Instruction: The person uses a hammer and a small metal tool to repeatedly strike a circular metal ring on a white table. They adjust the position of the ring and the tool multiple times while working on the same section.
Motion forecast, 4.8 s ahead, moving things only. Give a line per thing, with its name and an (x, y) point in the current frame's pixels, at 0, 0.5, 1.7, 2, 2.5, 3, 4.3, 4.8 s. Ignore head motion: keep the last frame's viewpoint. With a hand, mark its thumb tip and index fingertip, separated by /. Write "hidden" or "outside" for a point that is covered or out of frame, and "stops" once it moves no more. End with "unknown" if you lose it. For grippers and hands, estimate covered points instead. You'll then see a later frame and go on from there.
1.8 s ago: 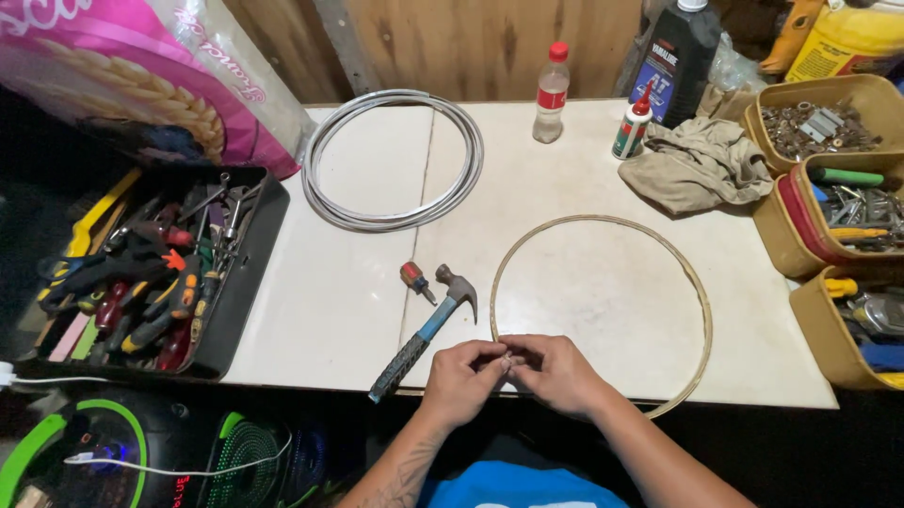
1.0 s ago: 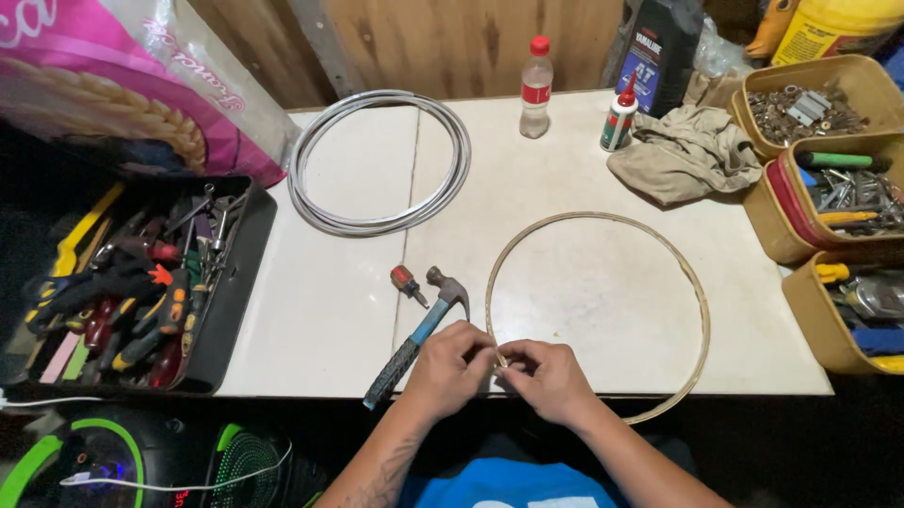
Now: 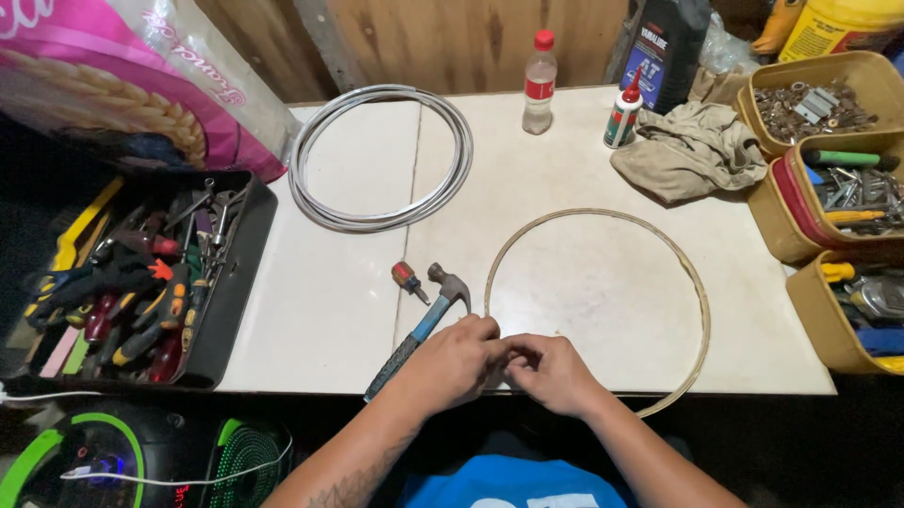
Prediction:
left hand: (506, 368)/(510, 352) (498, 363)/(498, 360) (487, 346)/(491, 350) (486, 344)/(490, 347) (486, 345)/(489, 349) (485, 345)/(489, 348) (483, 344)/(486, 348) (480, 340)/(484, 341)
right hand: (512, 369)/(494, 356) (505, 369)/(497, 358) (505, 366)/(498, 356) (496, 367)/(494, 339) (495, 365)/(492, 333) (498, 364)/(507, 366) (494, 366)/(517, 380) (494, 359)/(513, 367)

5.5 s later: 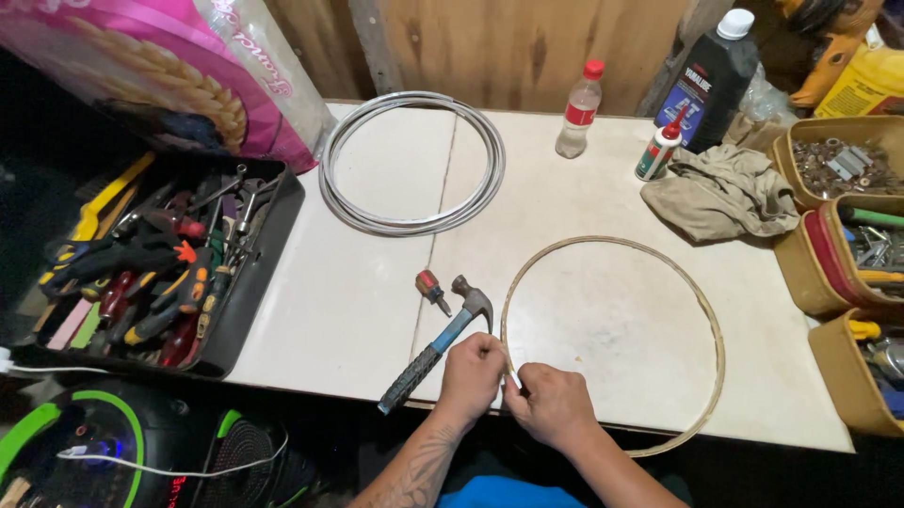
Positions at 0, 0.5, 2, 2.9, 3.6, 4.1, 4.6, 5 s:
gold metal ring: (612, 346) (614, 343) (621, 341) (615, 338) (630, 390) (635, 399) stops
left hand: (496, 357)/(505, 358) (476, 405)/(490, 389) (528, 379)/(517, 358) (531, 383)/(518, 371) (513, 377)/(509, 375) stops
right hand: (510, 382)/(530, 393) (507, 378)/(531, 392) (524, 352)/(523, 360) (526, 358)/(519, 361) (524, 359)/(527, 353) (525, 350)/(519, 351) stops

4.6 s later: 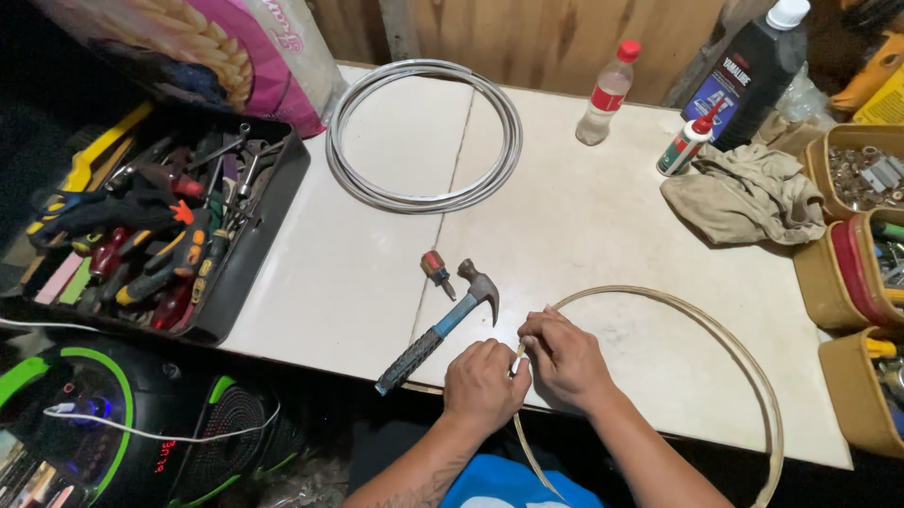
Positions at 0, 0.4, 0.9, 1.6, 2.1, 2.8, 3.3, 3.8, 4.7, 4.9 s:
gold metal ring: (647, 402) (640, 402) (638, 403) (653, 402) (729, 397) (709, 403) (706, 414) (710, 405) (743, 391) (745, 391)
left hand: (525, 361)/(508, 366) (524, 363)/(507, 365) (518, 346)/(516, 340) (544, 372)/(547, 364) (549, 362)/(549, 349) (563, 364)/(570, 366) (568, 371)/(575, 370) (554, 366)/(561, 366) (543, 370)/(545, 353) (543, 375)/(545, 350)
right hand: (532, 335)/(525, 335) (531, 338)/(523, 337) (601, 313)/(609, 295) (727, 301)/(719, 282) (821, 295)/(798, 245) (749, 265)/(734, 243) (717, 274)/(709, 260) (746, 266)/(733, 245) (819, 255)/(794, 220) (821, 255)/(801, 220)

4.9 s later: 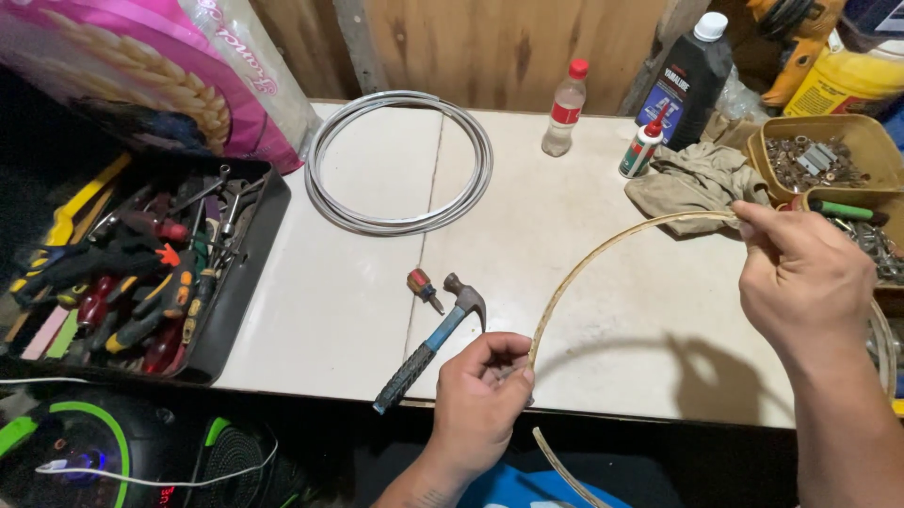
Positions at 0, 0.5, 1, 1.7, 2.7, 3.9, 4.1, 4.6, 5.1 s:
gold metal ring: (712, 361) (717, 362) (717, 364) (732, 346) (744, 296) (731, 265) (732, 284) (664, 341) (656, 342)
left hand: (531, 369)/(531, 347) (537, 373)/(531, 358) (537, 373)/(535, 379) (550, 394)/(549, 377) (552, 388)/(550, 392) (573, 414)/(571, 426) (604, 443)/(597, 455) (619, 462)/(609, 475) (622, 462)/(612, 474)
right hand: (761, 233)/(741, 205) (767, 225)/(750, 204) (784, 238)/(753, 208) (732, 205)/(697, 175) (694, 154)/(638, 137) (592, 155)/(550, 159) (570, 170)/(547, 181) (548, 208)/(525, 209) (555, 209)/(528, 212)

